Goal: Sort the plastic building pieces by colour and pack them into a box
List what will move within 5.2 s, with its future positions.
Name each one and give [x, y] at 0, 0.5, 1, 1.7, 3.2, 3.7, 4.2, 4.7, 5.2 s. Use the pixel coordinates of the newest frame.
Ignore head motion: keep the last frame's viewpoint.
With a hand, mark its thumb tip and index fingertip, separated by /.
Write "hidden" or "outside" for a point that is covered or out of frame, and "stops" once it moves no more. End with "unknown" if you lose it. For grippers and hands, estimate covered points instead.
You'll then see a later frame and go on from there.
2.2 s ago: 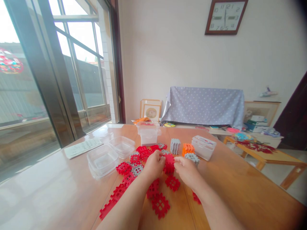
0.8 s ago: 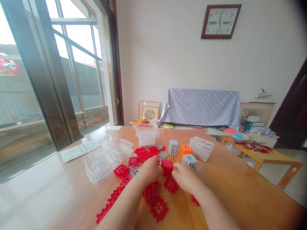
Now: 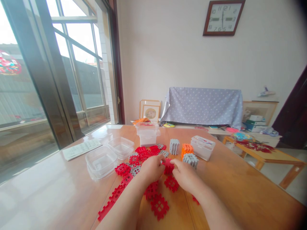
small red square piece: hidden hidden hidden hidden hidden hidden [158, 153] [167, 157] [167, 158]
left hand: [160, 167]/[165, 163] [160, 166]/[164, 166] [160, 166]/[163, 167] [144, 155]/[145, 151] [157, 150]/[157, 152] [153, 153]/[153, 155] [155, 150]/[153, 154] [163, 151]/[160, 155] [165, 151]/[162, 155]
right hand: [176, 170]/[169, 162] [176, 172]/[170, 164] [176, 170]/[171, 163] [173, 166]/[170, 164] [176, 159]/[174, 163] [176, 158]/[173, 160] [176, 159]/[171, 158] [174, 161]/[170, 154] [173, 164]/[171, 160]

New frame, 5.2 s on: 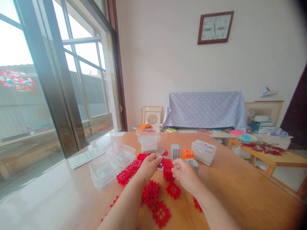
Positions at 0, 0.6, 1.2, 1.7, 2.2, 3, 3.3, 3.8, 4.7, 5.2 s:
small red square piece: [166, 153] [166, 153] [166, 153] [166, 153] [166, 153] hidden hidden [161, 154] [171, 160] [169, 164]
left hand: [164, 157]/[162, 161] [167, 172]/[165, 163] [167, 174]/[165, 165] [160, 165]/[161, 163] [154, 150]/[155, 150] [170, 155]/[168, 151] [168, 155]/[167, 151] [158, 156]/[162, 153] [169, 165]/[167, 156] [165, 171]/[167, 161]
right hand: [173, 170]/[171, 165] [176, 170]/[174, 168] [177, 171]/[174, 170] [178, 169]/[175, 169] [180, 162]/[176, 160] [179, 157]/[176, 159] [178, 158]/[175, 161] [179, 159]/[176, 161] [176, 160]/[177, 157] [176, 167]/[173, 165]

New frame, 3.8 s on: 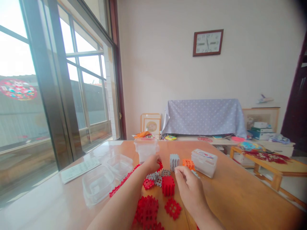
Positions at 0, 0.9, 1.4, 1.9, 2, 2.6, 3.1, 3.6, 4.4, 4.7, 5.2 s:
small red square piece: [159, 165] [170, 173] [168, 178] stops
left hand: [157, 167]/[161, 164] [168, 179]/[165, 168] [164, 186]/[166, 174] [164, 189]/[166, 176] [163, 190]/[166, 177] [163, 189]/[165, 179] [162, 190]/[165, 180] [163, 190]/[165, 179] [162, 190]/[164, 176] [161, 187]/[164, 176] [161, 188]/[163, 178]
right hand: [178, 172]/[174, 174] [175, 173]/[176, 170] [175, 180]/[172, 178] [177, 185]/[174, 182] [177, 185]/[175, 184] [175, 183]/[174, 182] [175, 187]/[178, 194] [178, 187]/[178, 193] [176, 185]/[173, 184] [176, 184]/[173, 186] [178, 187]/[176, 192]

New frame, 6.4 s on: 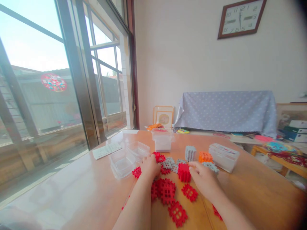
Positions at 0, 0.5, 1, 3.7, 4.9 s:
left hand: [158, 164]/[156, 161] [160, 155]/[160, 157] unknown
right hand: [191, 168]/[188, 165] [190, 167]/[187, 165] [191, 167]/[188, 164] [229, 153]/[218, 151] [174, 187]/[168, 178]

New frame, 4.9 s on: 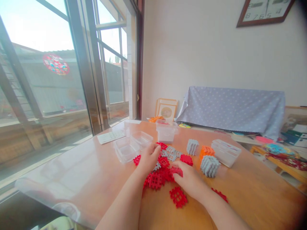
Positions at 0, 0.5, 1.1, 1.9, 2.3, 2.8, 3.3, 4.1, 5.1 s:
grey lattice square piece: [157, 166] [157, 166] [157, 166] [157, 166] [159, 165] [162, 177] [158, 183] stops
left hand: [160, 147]/[162, 151] [160, 157]/[161, 158] [154, 148]/[155, 149] [155, 150]/[156, 150] [157, 151]/[158, 150] [158, 154]/[161, 154] [162, 159]/[165, 159] [162, 161]/[164, 165] [160, 162]/[163, 164]
right hand: [176, 174]/[171, 166] [177, 171]/[170, 166] [166, 176]/[161, 171] [165, 178]/[166, 180] [167, 171]/[165, 171] [173, 174]/[171, 176] [172, 175]/[168, 177] [169, 177]/[168, 178] [171, 173]/[171, 174]

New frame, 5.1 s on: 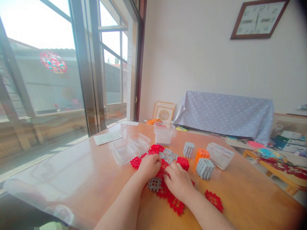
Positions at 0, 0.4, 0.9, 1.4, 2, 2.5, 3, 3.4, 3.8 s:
small red square piece: hidden hidden [163, 172] [164, 165] [170, 160] [178, 160] [186, 156] [183, 159] [186, 160]
left hand: [157, 163]/[160, 165] [157, 169]/[160, 171] [158, 168]/[161, 170] [159, 165]/[160, 168] [167, 162]/[167, 160] [173, 164]/[175, 157] [177, 168]/[177, 156] [183, 172]/[179, 158] [181, 174]/[183, 164]
right hand: [168, 174]/[168, 176] [166, 173]/[167, 174] [167, 174]/[168, 174] [169, 169]/[169, 172] [177, 160]/[177, 160] [184, 160]/[182, 155] [192, 156]/[191, 154] [189, 158]/[189, 155] [194, 161]/[190, 154]

